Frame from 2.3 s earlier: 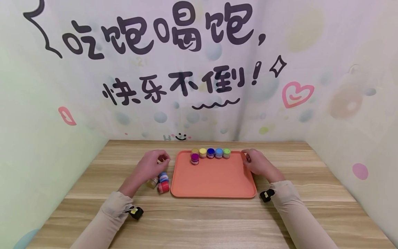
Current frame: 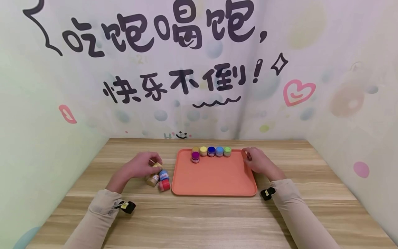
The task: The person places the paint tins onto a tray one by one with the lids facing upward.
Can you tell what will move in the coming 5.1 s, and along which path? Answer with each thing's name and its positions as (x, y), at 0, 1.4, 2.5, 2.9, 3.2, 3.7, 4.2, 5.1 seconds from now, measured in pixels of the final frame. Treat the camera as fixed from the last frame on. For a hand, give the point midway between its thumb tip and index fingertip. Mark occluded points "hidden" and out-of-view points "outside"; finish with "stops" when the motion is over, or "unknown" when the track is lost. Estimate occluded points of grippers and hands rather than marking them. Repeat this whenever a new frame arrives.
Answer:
yellow-lidded paint tin: (157, 167) (170, 160) (188, 157) (195, 156) (199, 155) (202, 153) (204, 155) (203, 157)
left hand: (161, 167) (174, 160) (190, 156) (198, 155) (200, 154) (205, 153) (206, 155) (206, 158)

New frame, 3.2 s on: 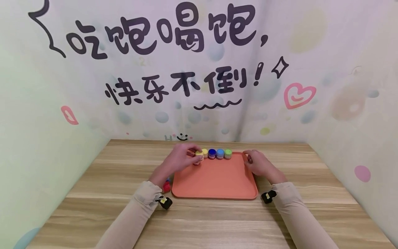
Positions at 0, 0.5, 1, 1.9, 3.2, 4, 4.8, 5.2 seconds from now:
left hand: (202, 156) (206, 154) (207, 157) (207, 159) (196, 160) (179, 168) (171, 173) (172, 174)

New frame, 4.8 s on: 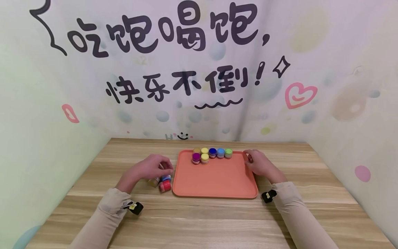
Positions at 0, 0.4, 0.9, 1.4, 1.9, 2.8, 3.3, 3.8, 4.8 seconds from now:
light blue-lidded paint tin: (166, 177) (166, 177) (167, 177) (169, 172) (172, 167) (185, 163) (195, 160) (202, 155) (212, 153)
left hand: (172, 172) (173, 173) (174, 172) (173, 171) (176, 166) (190, 162) (199, 160) (205, 155) (215, 152)

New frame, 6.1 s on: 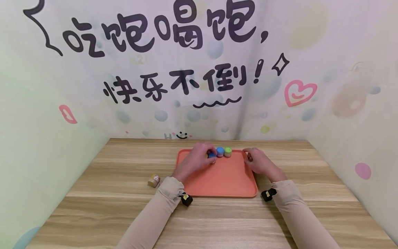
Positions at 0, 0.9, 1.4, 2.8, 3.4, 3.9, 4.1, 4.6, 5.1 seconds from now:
tan-lidded paint tin: (154, 181) (154, 181) hidden hidden (154, 181) (157, 177) (159, 176) (158, 177) (161, 173)
left hand: (216, 157) (212, 155) (205, 158) (173, 170) (159, 175) (161, 177) (161, 176) (160, 177) (164, 174)

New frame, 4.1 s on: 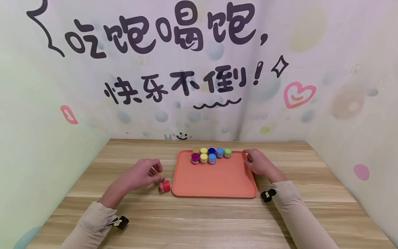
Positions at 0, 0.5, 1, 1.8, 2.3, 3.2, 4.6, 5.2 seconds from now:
tan-lidded paint tin: (159, 176) (158, 177) (161, 173) (175, 163) (187, 159) (205, 155) (220, 154) (220, 158)
left hand: (162, 176) (160, 177) (164, 174) (180, 164) (191, 159) (209, 154) (223, 155) (223, 159)

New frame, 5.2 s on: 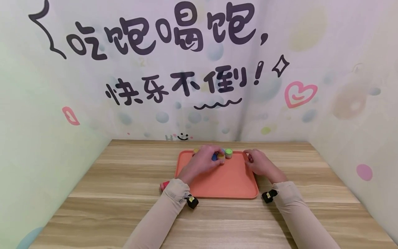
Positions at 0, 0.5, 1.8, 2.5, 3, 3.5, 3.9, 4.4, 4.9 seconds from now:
left hand: (224, 159) (223, 160) (213, 163) (205, 164) (196, 169) (182, 176) (176, 181) (167, 186) (166, 185)

